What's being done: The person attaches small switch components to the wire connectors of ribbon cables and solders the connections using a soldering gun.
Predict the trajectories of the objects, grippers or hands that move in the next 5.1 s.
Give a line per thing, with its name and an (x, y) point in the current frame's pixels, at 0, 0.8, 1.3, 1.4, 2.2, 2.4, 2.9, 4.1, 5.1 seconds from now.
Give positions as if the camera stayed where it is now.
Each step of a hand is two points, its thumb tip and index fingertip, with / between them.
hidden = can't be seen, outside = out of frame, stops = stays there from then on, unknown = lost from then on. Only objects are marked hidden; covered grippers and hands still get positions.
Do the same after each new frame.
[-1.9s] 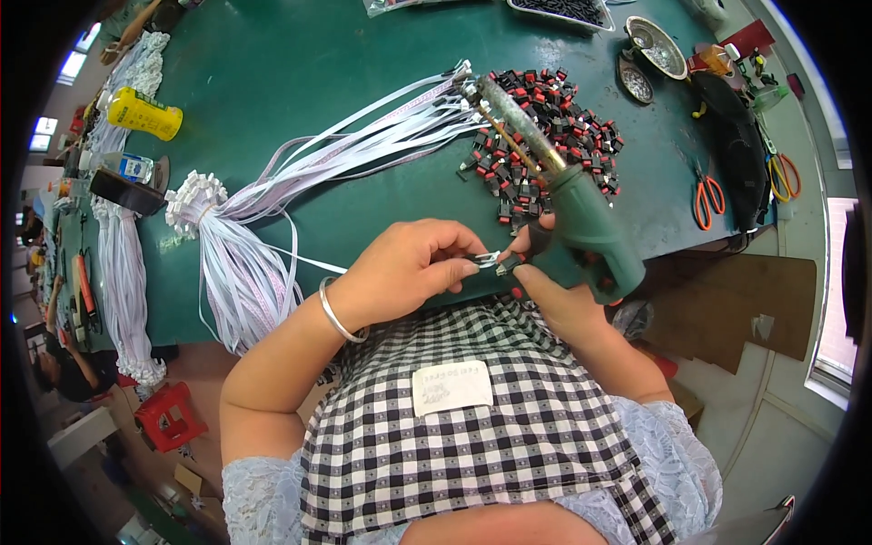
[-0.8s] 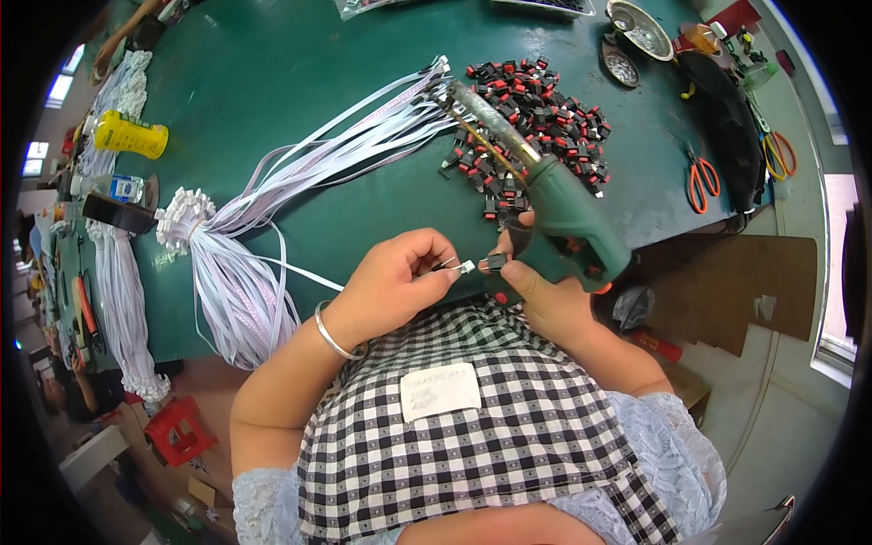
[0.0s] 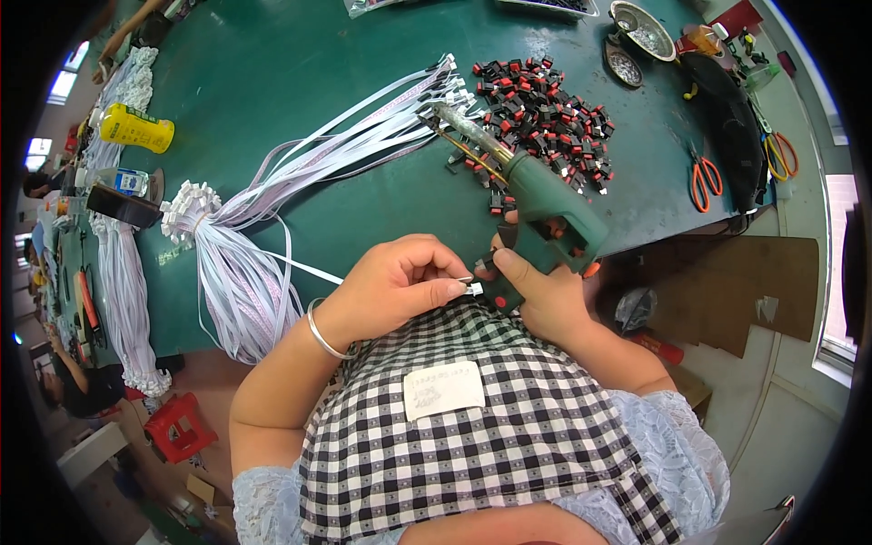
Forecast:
green soldering gun: (535, 187) (548, 185) (532, 193) (529, 193) (527, 220) (529, 216) (520, 226) (584, 313) (589, 314)
small black and red switch: (486, 266) (493, 254) (487, 256) (486, 259) (481, 270) (482, 271) (478, 270) (458, 225) (464, 226)
left hand: (457, 288)/(461, 278) (457, 276)/(453, 268) (451, 281)/(455, 273) (451, 283)/(453, 274) (452, 280)/(449, 274) (452, 283)/(448, 274) (449, 286)/(443, 277) (442, 243)/(435, 242) (448, 243)/(441, 241)
right hand: (502, 251)/(505, 218) (504, 261)/(516, 214) (497, 265)/(493, 233) (495, 268)/(490, 236) (486, 290)/(487, 237) (486, 281)/(486, 245) (486, 282)/(481, 244) (583, 318)/(579, 292) (564, 316)/(567, 281)

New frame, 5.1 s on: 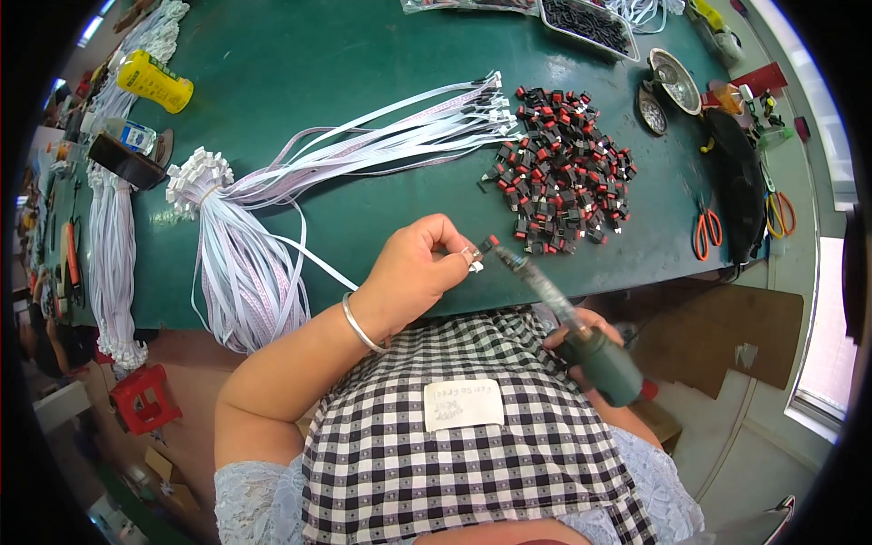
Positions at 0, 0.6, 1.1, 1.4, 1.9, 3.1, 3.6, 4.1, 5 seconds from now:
green soldering gun: (587, 342) (549, 213) (562, 211) (553, 213) (555, 218) (558, 223) (558, 239) (552, 253) (572, 349)
white ribbon cable: (345, 281) (357, 289) (357, 280) (354, 282) (357, 281) (368, 275) (358, 283) (362, 281) (370, 269)
small black and red switch: (488, 244) (502, 286) (509, 278) (502, 282) (501, 284) (505, 287) (506, 283) (504, 284) (502, 243)
left hand: (469, 258)/(462, 255) (472, 298)/(471, 282) (472, 294)/(466, 282) (472, 298)/(468, 288) (474, 291)/(469, 283) (476, 299)/(480, 285) (476, 300)/(473, 295) (481, 295)/(475, 292) (480, 260)/(478, 258)
right hand: (563, 342)/(569, 309) (505, 291)/(512, 263) (514, 279)/(521, 256) (508, 284)/(516, 260) (507, 288)/(512, 268) (514, 287)/(518, 264) (507, 292)/(512, 263) (508, 293)/(514, 257) (554, 364)/(563, 344)

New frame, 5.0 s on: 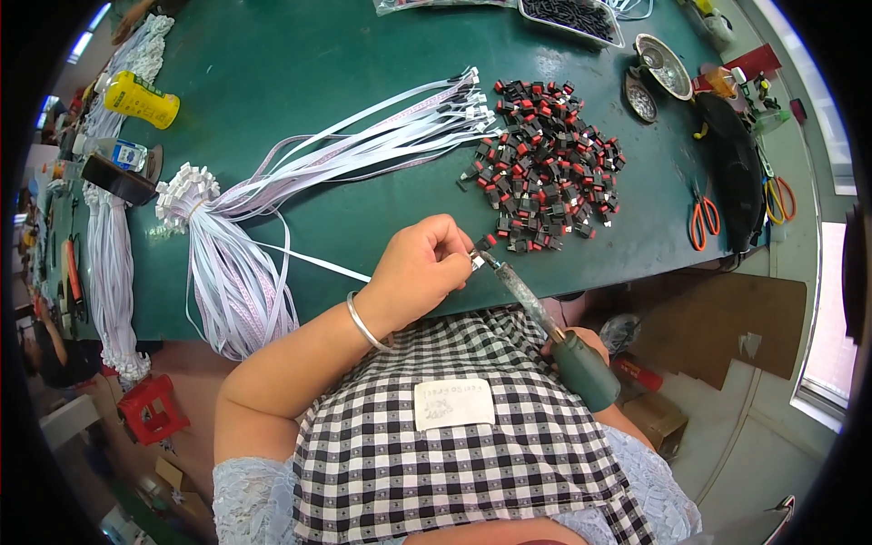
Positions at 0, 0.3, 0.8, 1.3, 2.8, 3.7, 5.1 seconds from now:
green soldering gun: (567, 347) (565, 346) (566, 345) (555, 217) (547, 265) (664, 245) (697, 231)
small black and red switch: (486, 243) (487, 242) (486, 242) (480, 284) (506, 306) (495, 307) hidden
left hand: (464, 261)/(462, 259) (464, 261)/(460, 259) (462, 261)/(460, 259) (459, 297)/(459, 291) (478, 309)/(477, 299) (459, 302)/(454, 311) (441, 153)/(434, 145)
right hand: (549, 362)/(558, 343) (545, 360)/(554, 339) (543, 361)/(554, 339) (511, 291)/(521, 241) (501, 318)/(506, 300) (635, 287)/(621, 244) (636, 259)/(666, 232)

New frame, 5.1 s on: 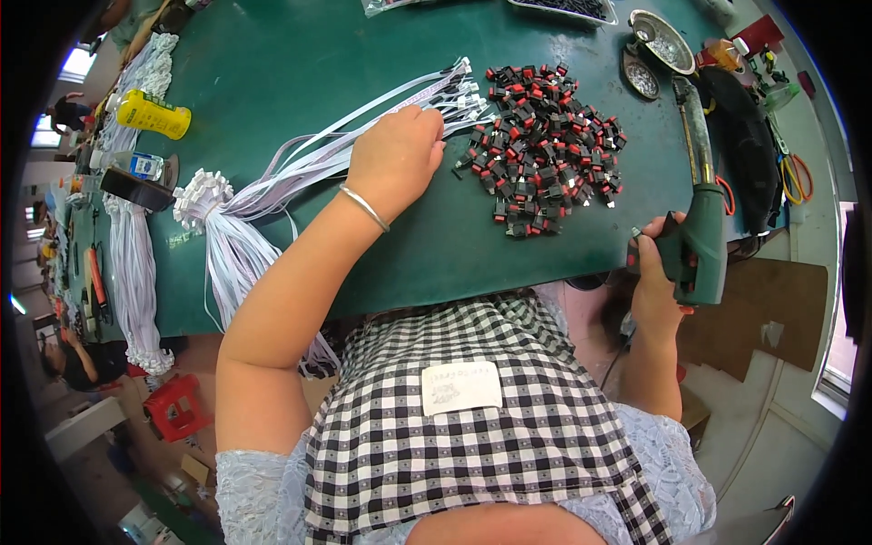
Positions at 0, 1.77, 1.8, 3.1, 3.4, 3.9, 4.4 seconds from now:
green soldering gun: (704, 207) (647, 183) (645, 183) (556, 181) (556, 193) (563, 186) (575, 188)
white ribbon cable: hidden (468, 164) (469, 164) (352, 243) (353, 246) (349, 241) (344, 238)
small black and red switch: (636, 236) (580, 244) (577, 244) (499, 257) (496, 262) (501, 264) (512, 262)
left hand: (437, 145)/(430, 137) (457, 177)/(448, 175) (459, 176)/(450, 170) (457, 264)/(467, 263) (456, 281)/(457, 271) (454, 271)/(456, 263) (445, 265)/(469, 264)
right hand: (642, 240)/(672, 210) (595, 247)/(616, 200) (593, 248)/(613, 200) (505, 267)/(524, 205) (502, 273)/(520, 217) (508, 264)/(526, 213) (522, 257)/(542, 210)

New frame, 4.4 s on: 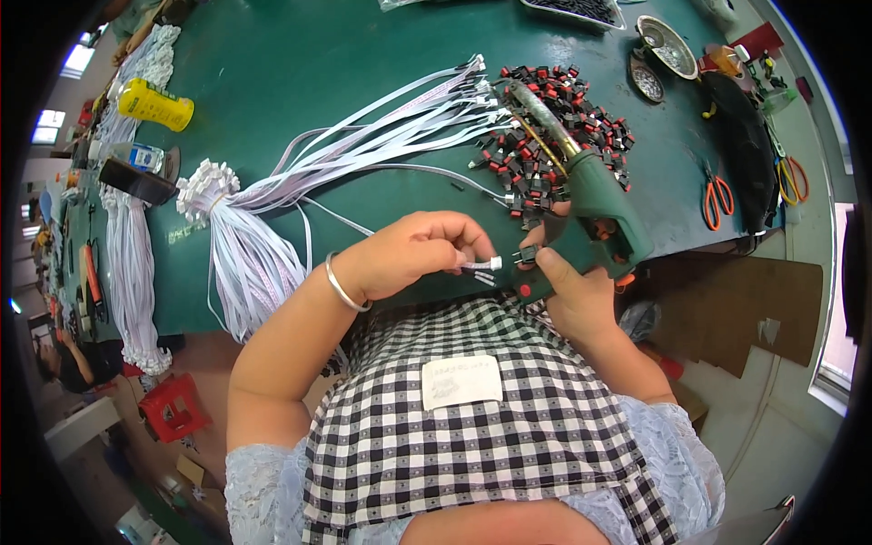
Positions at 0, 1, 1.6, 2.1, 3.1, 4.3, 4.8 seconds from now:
green soldering gun: (590, 184) (557, 170) (536, 164) (620, 244) (588, 314) (559, 155) (547, 163)
white ribbon cable: (361, 229) (394, 220) (383, 219) (367, 219) stops
small black and red switch: (529, 255) (507, 256) (494, 246) (488, 220) (488, 208) (504, 231) (496, 236)
left hand: (464, 257)/(486, 256) (477, 276)/(476, 266) (467, 263)/(461, 259) (469, 239)/(461, 239) (465, 228)/(463, 226) (462, 246)/(450, 226) (474, 253)/(457, 208)
right hand: (539, 250)/(557, 205) (516, 240)/(518, 236) (497, 237)/(502, 234) (563, 277)/(574, 231) (564, 329)/(573, 307) (509, 224)/(513, 212) (499, 233)/(506, 219)

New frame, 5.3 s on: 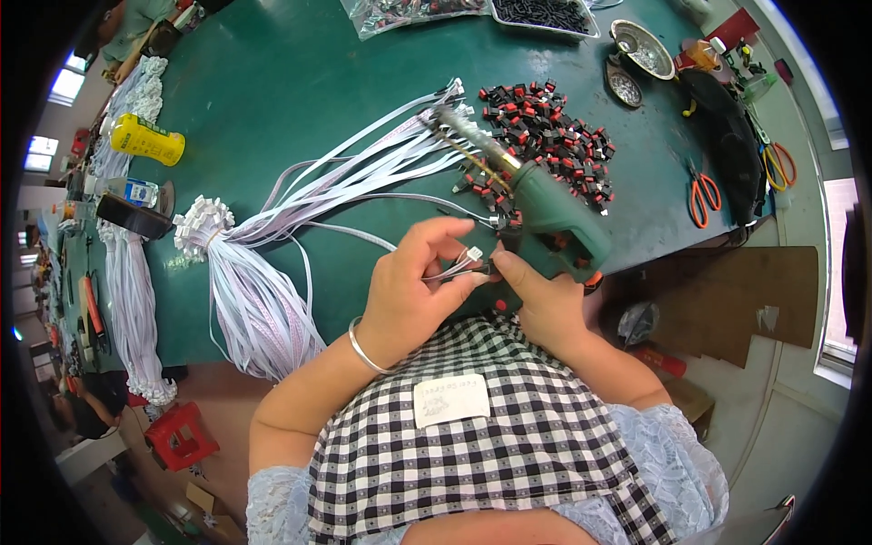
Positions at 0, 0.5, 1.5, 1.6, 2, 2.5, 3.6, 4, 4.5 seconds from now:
green soldering gun: (538, 195) (545, 217) (519, 255) (518, 259) (514, 263) (535, 251) (525, 257) (581, 235) (583, 335)
white ribbon cable: (379, 241) (356, 256) (359, 264) (359, 264) (360, 265) (358, 256) (361, 255) (362, 252) (366, 247)
small black and red switch: (493, 266) (500, 265) (487, 274) (486, 275) (484, 277) (500, 265) (495, 265) (484, 247) (481, 224)
left hand: (469, 278)/(457, 226) (467, 282)/(461, 263) (469, 279)/(463, 274) (468, 281)/(464, 274) (465, 280)/(460, 278) (473, 271)/(467, 271) (485, 260)/(479, 262) (475, 246)/(469, 248) (464, 231)/(464, 231)
right hand: (502, 256)/(509, 231) (499, 275)/(505, 243) (496, 283)/(506, 251) (486, 292)/(509, 242) (483, 294)/(514, 240) (511, 277)/(508, 256) (493, 280)/(539, 226) (536, 267)/(552, 216) (561, 346)/(567, 326)

